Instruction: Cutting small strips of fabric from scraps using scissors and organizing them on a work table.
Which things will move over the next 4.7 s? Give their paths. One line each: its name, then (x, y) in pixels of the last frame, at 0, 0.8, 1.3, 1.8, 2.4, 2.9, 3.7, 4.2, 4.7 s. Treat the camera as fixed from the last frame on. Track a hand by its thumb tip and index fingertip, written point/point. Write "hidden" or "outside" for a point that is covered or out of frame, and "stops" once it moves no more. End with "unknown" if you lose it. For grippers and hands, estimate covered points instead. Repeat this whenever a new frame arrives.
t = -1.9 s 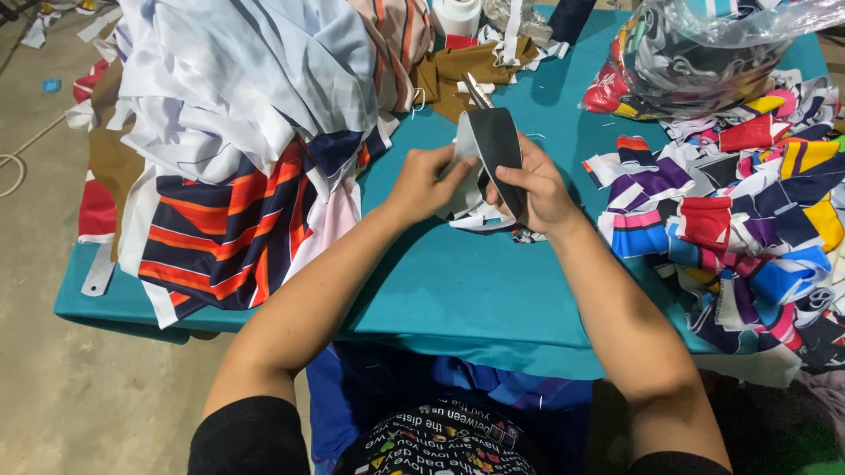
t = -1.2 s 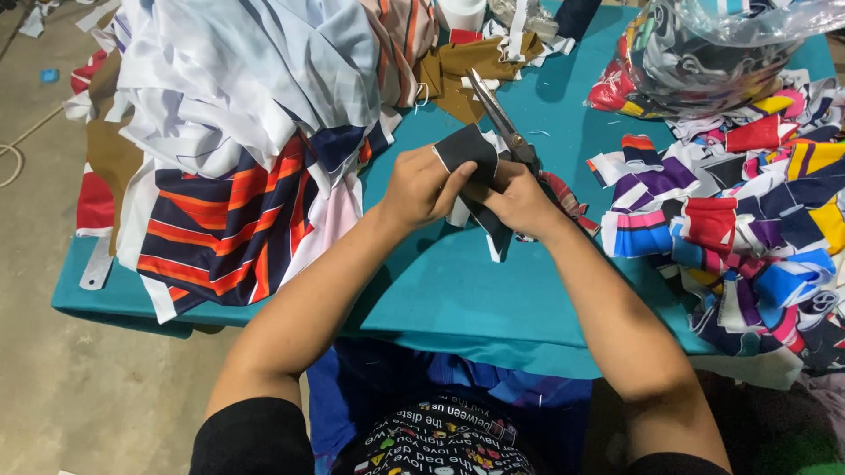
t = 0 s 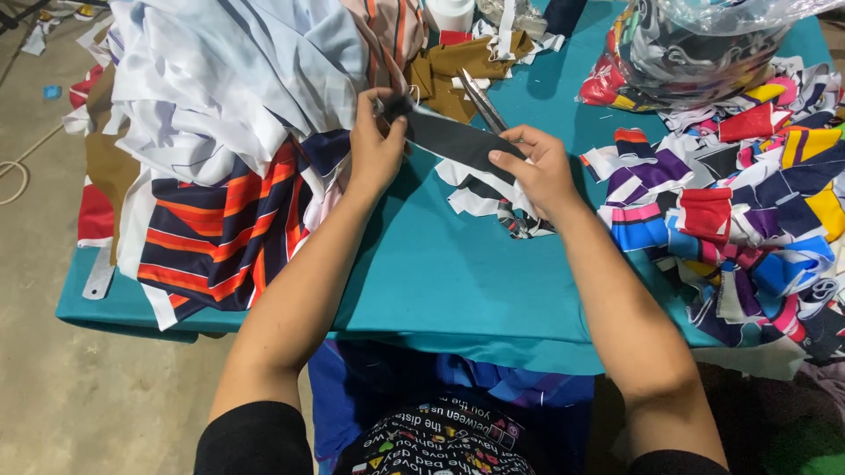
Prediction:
black fabric strip with white end: (456, 141) (487, 191) (492, 207) (493, 207) (473, 174) (485, 167) (479, 166) (481, 167) (493, 159)
left hand: (401, 117)/(391, 94) (484, 178)/(488, 179) (480, 197)/(484, 193) (488, 202)/(489, 193) (475, 165)/(473, 162) (475, 163)/(471, 160) (482, 174)/(475, 165) (483, 166)/(473, 163) (480, 165)/(477, 166)
right hand: (487, 153)/(495, 142) (613, 204)/(596, 193) (537, 246)/(524, 220) (604, 201)/(592, 161) (488, 175)/(492, 141) (499, 161)/(500, 150) (496, 152)/(490, 152) (484, 167)/(484, 177) (518, 137)/(509, 148)

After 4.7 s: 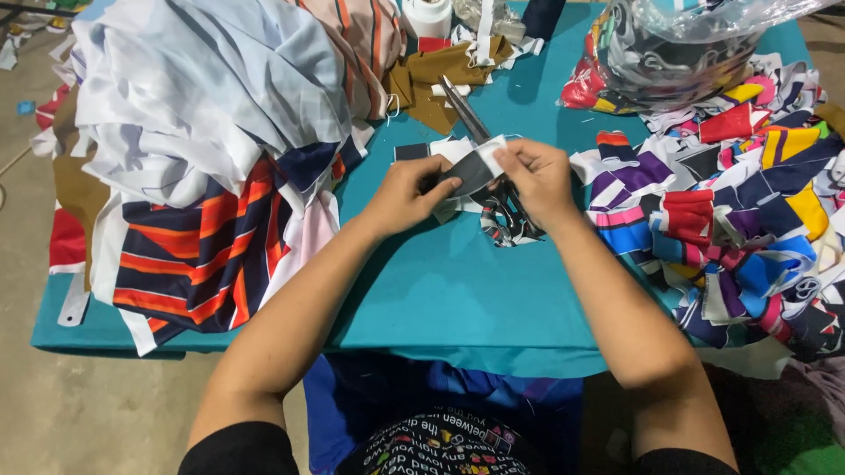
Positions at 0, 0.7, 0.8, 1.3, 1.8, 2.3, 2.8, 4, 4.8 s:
black fabric strip with white end: (471, 172) (477, 159) (477, 152) (486, 157) (481, 157) (475, 161) (481, 162) (526, 161) (468, 178)
left hand: (458, 178)/(455, 179) (422, 166)/(426, 165) (410, 156)/(413, 151) (419, 180)/(418, 162) (433, 174)/(426, 143) (587, 245)/(594, 235) (582, 225)/(597, 194) (512, 178)/(512, 183) (426, 193)/(426, 190)
right hand: (495, 149)/(486, 160) (565, 124)/(556, 124) (568, 122)/(558, 123) (574, 131)/(568, 129) (558, 134)/(557, 129) (554, 137)/(554, 132) (558, 140)/(560, 134) (596, 114)/(591, 111) (525, 138)/(519, 130)

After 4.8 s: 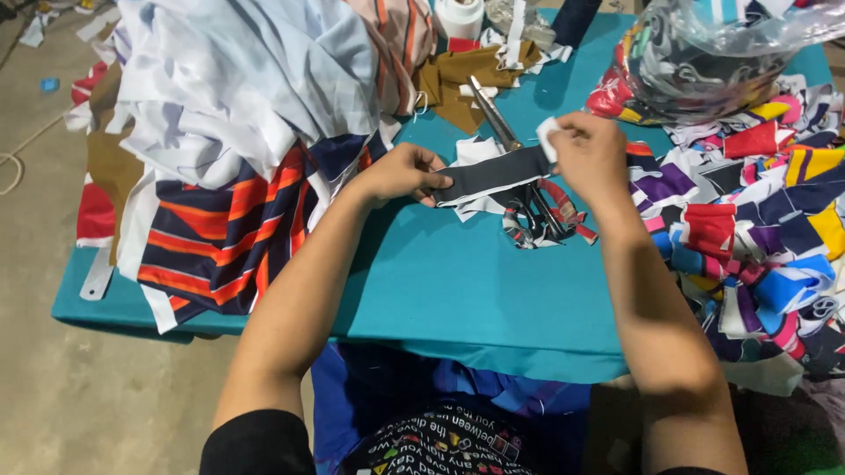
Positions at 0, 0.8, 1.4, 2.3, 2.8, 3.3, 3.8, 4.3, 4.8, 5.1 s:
black fabric strip with white end: (492, 174) (471, 176) (478, 162) (432, 177) (435, 175) (438, 170) (451, 176) (432, 187) (421, 190) (441, 187)
left hand: (450, 187)/(450, 184) (444, 172)/(444, 173) (454, 167)/(472, 172) (405, 175)/(414, 169) (402, 177)/(407, 163) (396, 169)/(405, 162) (412, 189)/(422, 187) (417, 190)/(425, 191) (415, 184)/(416, 196) (422, 189)/(437, 182)
right hand: (553, 138)/(547, 130) (512, 195)/(507, 168) (491, 185)/(480, 141) (453, 176)/(452, 169) (466, 173)/(465, 169) (469, 171)/(464, 168) (487, 164)/(484, 158) (447, 180)/(447, 171) (438, 190)/(421, 187) (438, 192)/(432, 172)

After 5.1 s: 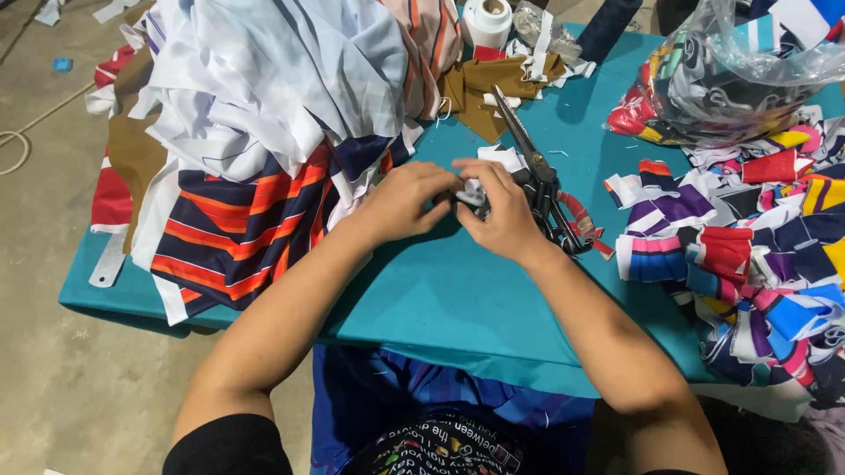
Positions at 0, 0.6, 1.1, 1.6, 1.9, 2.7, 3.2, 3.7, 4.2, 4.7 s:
black fabric strip with white end: (467, 195) (457, 194) (459, 189) (466, 185) (468, 194) (454, 195) (454, 196) (448, 201) (452, 195) (453, 192)
left hand: (448, 196)/(464, 190) (441, 197)/(446, 185) (440, 192)/(444, 180) (440, 183)/(448, 162) (449, 189)/(451, 186) (447, 190)/(443, 186) (445, 188)/(450, 180) (442, 182)/(444, 182) (451, 195)/(458, 176) (444, 190)/(449, 183)
right hand: (463, 200)/(459, 180) (464, 198)/(462, 193) (476, 183)/(475, 181) (467, 189)/(467, 189) (460, 191)/(457, 195) (462, 187)/(455, 188) (460, 192)/(457, 180) (464, 192)/(451, 185) (462, 187)/(459, 179) (459, 194)/(457, 184)

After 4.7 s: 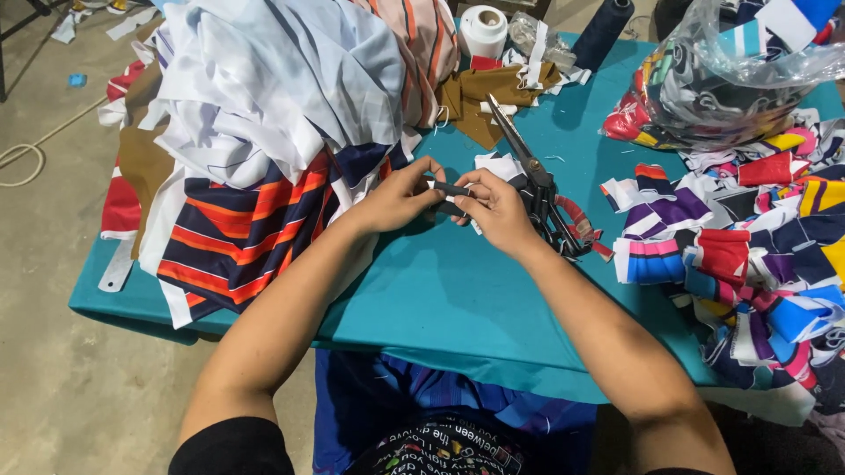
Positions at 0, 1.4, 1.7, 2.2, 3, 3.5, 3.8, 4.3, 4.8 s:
black fabric strip with white end: (450, 197) (464, 192) (466, 195) (469, 196) (558, 139) (534, 153) (522, 148) (652, 112) hidden
left hand: (441, 194)/(446, 187) (453, 192)/(460, 181) (452, 196)/(460, 186) (455, 217)/(479, 175) (487, 181)/(497, 152) (530, 157)/(534, 141) (518, 157)/(528, 134) (521, 165)/(531, 151) (526, 164)/(532, 162)
right hand: (456, 198)/(454, 188) (462, 198)/(462, 186) (457, 207)/(457, 195) (457, 201)/(458, 192) (542, 142)/(553, 133) (533, 153)/(537, 143) (525, 163)/(529, 146) (643, 123)/(669, 127) (679, 145)/(688, 140)

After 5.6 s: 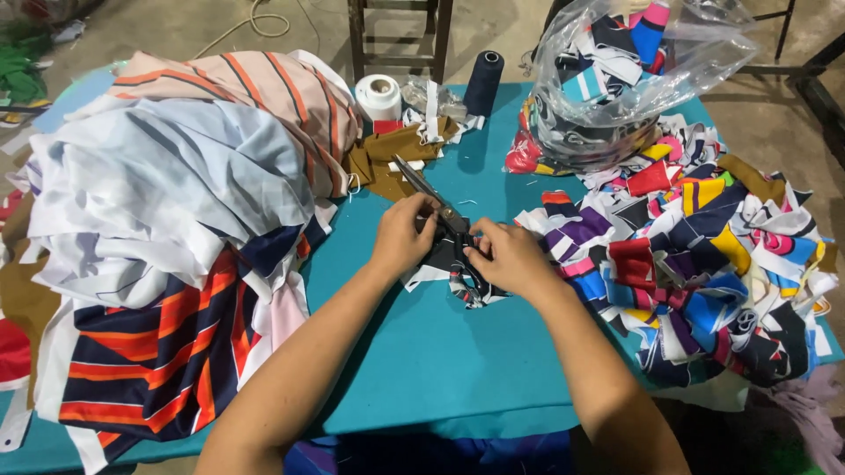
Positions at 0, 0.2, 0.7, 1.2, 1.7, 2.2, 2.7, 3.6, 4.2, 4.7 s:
large tailor's scissors: (453, 219) (453, 220) (457, 215) (500, 192) (488, 190) stops
black fabric scrap with white edges: (436, 259) (436, 259) (436, 259) (451, 254) (448, 253) (447, 257) (443, 253) (450, 244) (463, 231) (478, 228)
left hand: (434, 217)/(435, 211) (435, 217)/(437, 211) (444, 227)/(443, 217) (453, 238)/(451, 233) (453, 237)/(449, 231) (452, 240)/(449, 233) (452, 234)/(446, 229) (446, 222)/(435, 226) (442, 223)/(432, 215) (426, 226)/(425, 213)
right hand: (474, 253)/(473, 236) (466, 265)/(466, 236) (489, 264)/(477, 229) (531, 225)/(521, 206) (487, 205)/(483, 185) (498, 218)/(488, 197) (452, 233)/(449, 226) (505, 195)/(497, 200) (514, 191)/(517, 198) (518, 191)/(523, 197)

